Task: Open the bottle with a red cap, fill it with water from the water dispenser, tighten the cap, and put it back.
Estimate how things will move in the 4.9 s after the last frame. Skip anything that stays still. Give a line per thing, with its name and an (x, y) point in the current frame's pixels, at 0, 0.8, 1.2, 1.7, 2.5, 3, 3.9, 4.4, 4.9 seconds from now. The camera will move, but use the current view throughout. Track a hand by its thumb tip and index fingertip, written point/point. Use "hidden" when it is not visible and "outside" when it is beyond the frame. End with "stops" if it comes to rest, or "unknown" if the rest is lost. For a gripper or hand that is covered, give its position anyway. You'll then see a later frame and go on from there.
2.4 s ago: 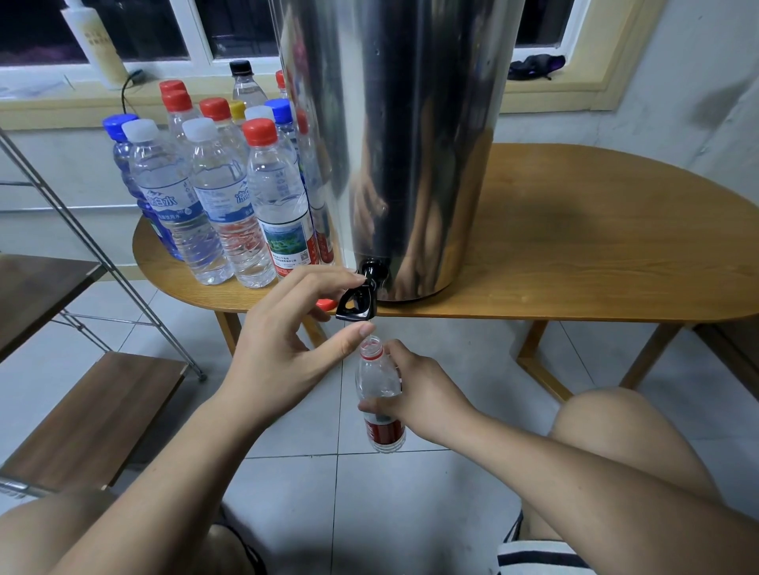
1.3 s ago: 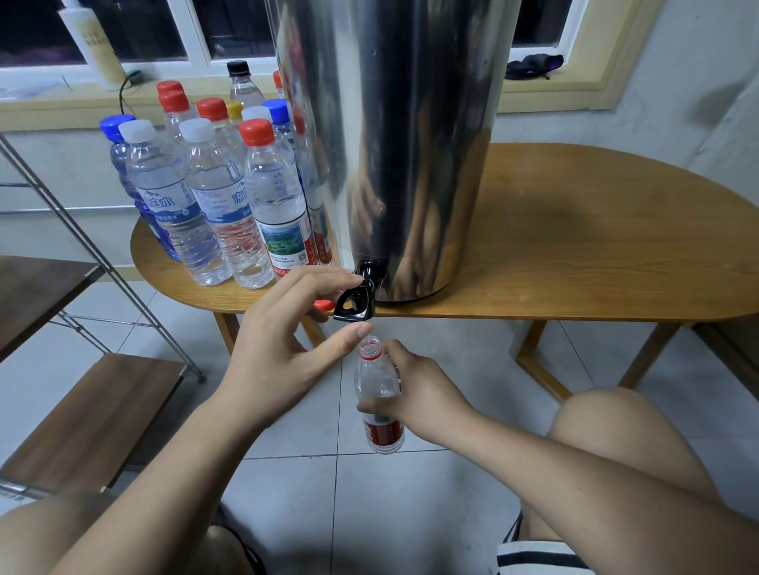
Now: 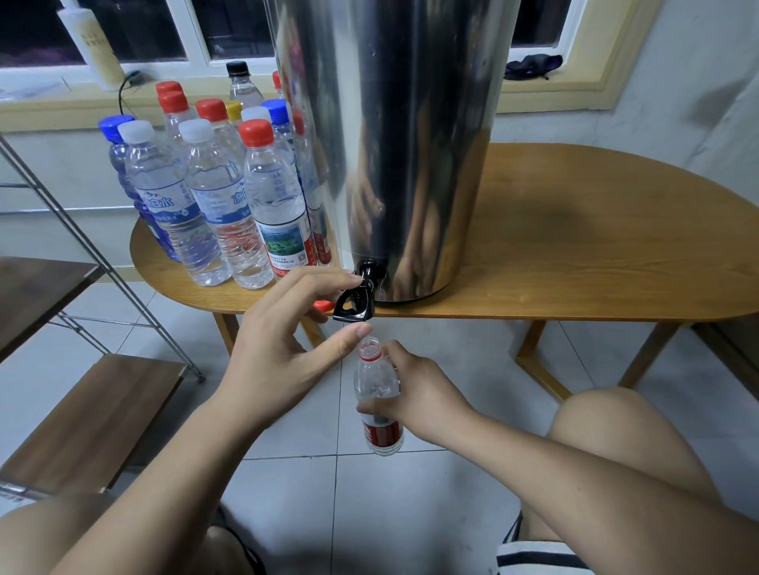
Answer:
black dispenser tap lever: (352, 305) (352, 305) (353, 306) (352, 306) (352, 305) (352, 305) (357, 262) stops
left hand: (362, 324)/(353, 284) (362, 324)/(353, 284) (362, 323)/(353, 283) (362, 324)/(353, 283) (361, 324)/(353, 284) (359, 324)/(354, 284) (332, 272)/(345, 266) (329, 311)/(325, 282) (331, 314)/(333, 297)

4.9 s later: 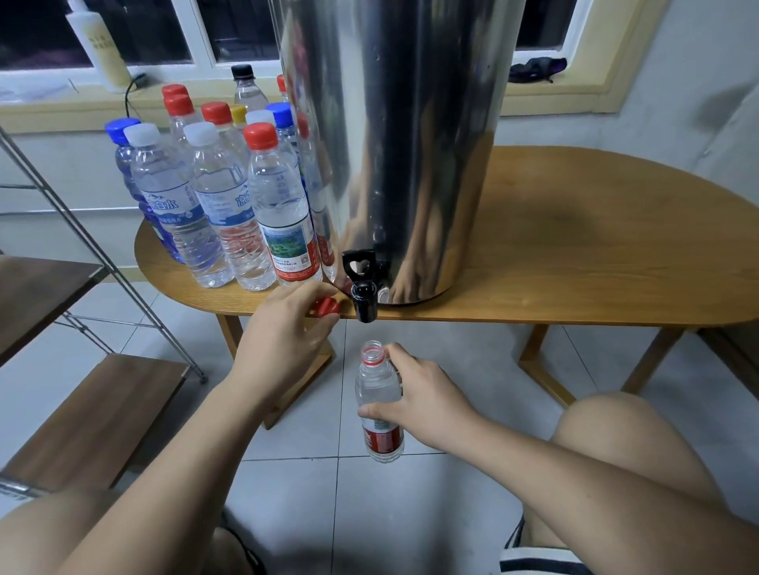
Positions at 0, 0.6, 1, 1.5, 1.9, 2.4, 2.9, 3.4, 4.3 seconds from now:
clear bottle with red and white label: (379, 403) (379, 412) (379, 420) (374, 419) (378, 417) (382, 417) (382, 418) (352, 404) outside
red bottle cap: (325, 307) (360, 350) (359, 361) (356, 361) (358, 362) (361, 370) (362, 367) (352, 346) outside
left hand: (333, 317)/(336, 300) (375, 369)/(373, 340) (382, 383)/(364, 360) (378, 378)/(359, 361) (379, 377)/(350, 363) (375, 386)/(361, 365) (376, 375)/(360, 365) (356, 401)/(350, 348) (143, 262)/(110, 220)
right hand: (358, 411)/(381, 371) (355, 418)/(374, 377) (354, 428)/(375, 387) (352, 427)/(374, 387) (355, 423)/(372, 382) (358, 427)/(371, 381) (357, 425)/(376, 385) (343, 405)/(351, 351) (22, 205)/(62, 156)

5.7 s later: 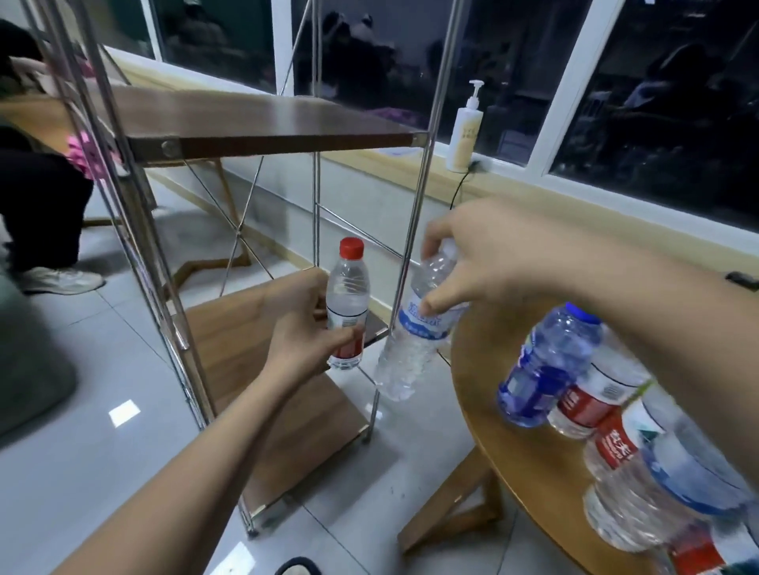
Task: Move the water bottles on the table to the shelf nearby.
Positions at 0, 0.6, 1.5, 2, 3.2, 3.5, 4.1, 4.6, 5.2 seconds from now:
clear bottle with red and white label: (347, 306) (269, 284) (209, 320) (209, 320) (209, 320) (130, 459) (198, 315) (212, 310) (216, 313)
red bottle cap: (351, 248) (265, 245) (221, 264) (221, 264) (221, 264) (123, 386) (189, 269) (200, 261) (203, 261)
white-capped bottle with blue label: (421, 320) (325, 296) (319, 317) (301, 342) (217, 444) (243, 415) (266, 305) (260, 298) (258, 297)
left hand: (359, 328)/(346, 301) (292, 318)/(266, 298) (200, 372)/(209, 370) (153, 417)/(163, 420) outside (198, 469)/(147, 432) (228, 343)/(197, 331) (243, 348)/(194, 323) (354, 403)/(330, 374)
right hand: (418, 311)/(423, 262) (315, 289)/(329, 259) (263, 271)/(279, 248) (235, 285)/(253, 278) (164, 412)/(203, 322) (223, 442)/(267, 372) (249, 333)/(278, 315) (249, 335)/(279, 313) (397, 412)/(408, 378)

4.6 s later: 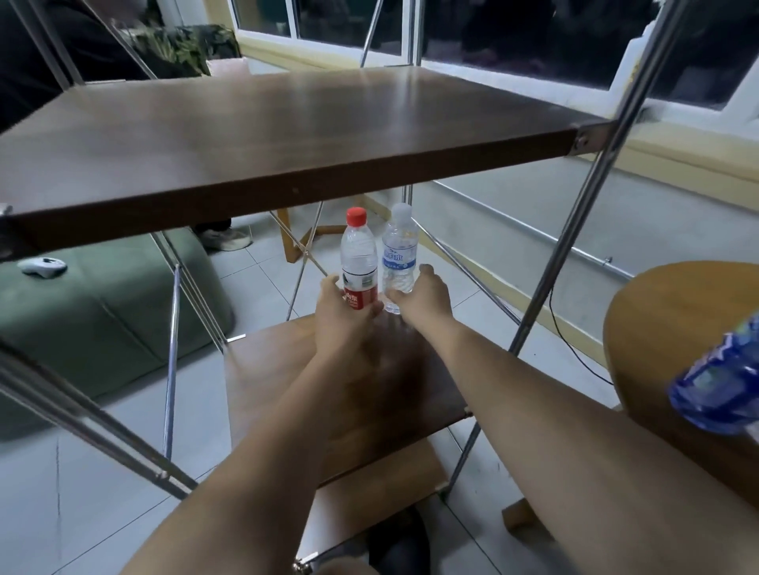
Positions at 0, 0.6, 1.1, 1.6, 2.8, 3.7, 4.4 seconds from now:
white-capped bottle with blue label: (400, 257) (418, 251) stops
white-capped bottle with blue label: hidden outside outside outside (352, 323) (325, 278) (325, 278)
red-capped bottle with green picture label: hidden outside outside outside (428, 325) (411, 282) (411, 282)
left hand: (383, 303)/(342, 276) (513, 369)/(487, 335) outside outside (372, 348)/(340, 319) (355, 322)/(321, 305) (658, 374)/(623, 329)
right hand: (388, 291)/(414, 274) (579, 384)/(591, 351) outside unknown

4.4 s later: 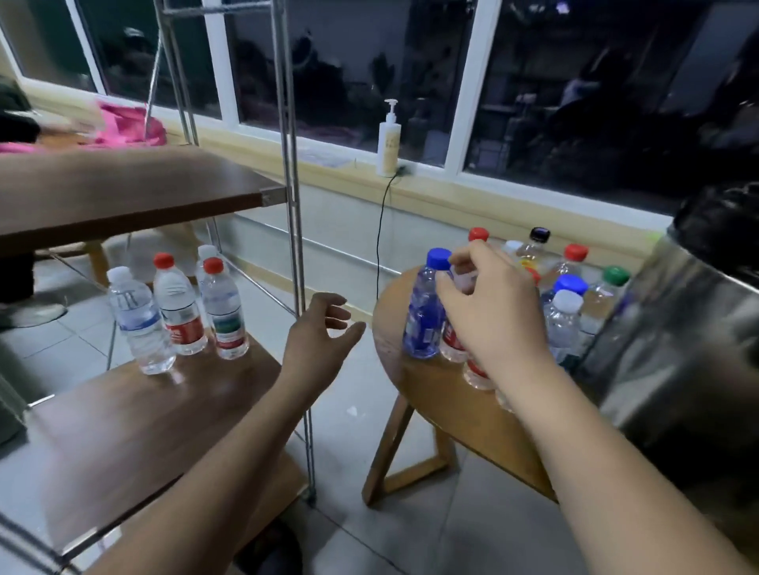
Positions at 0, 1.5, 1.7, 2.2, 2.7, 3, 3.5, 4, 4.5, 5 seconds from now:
red-capped bottle with red label: (478, 370) (464, 350) (459, 349) (459, 359) (356, 372) (245, 369) (190, 335) (189, 320) stops
white-capped bottle with blue label and barcode: (561, 332) (511, 346) (488, 331) (490, 347) (434, 342) (312, 343) (241, 341) (243, 324) stops
left hand: (363, 324)/(344, 303) (486, 355)/(468, 304) (480, 351)/(460, 294) (479, 364)/(461, 310) (365, 379)/(351, 338) (257, 369)/(238, 338) (206, 327)/(176, 303) (205, 308)/(168, 283) (234, 335)/(217, 314) (407, 311)/(389, 282)
right hand: (444, 273)/(448, 266) (499, 347)/(537, 317) (480, 371)/(504, 340) (493, 379)/(520, 341) (424, 378)/(451, 350) (301, 379)/(325, 334) (228, 367)/(249, 339) (232, 353)/(251, 322) (275, 355)/(283, 334) (493, 300)/(498, 281)

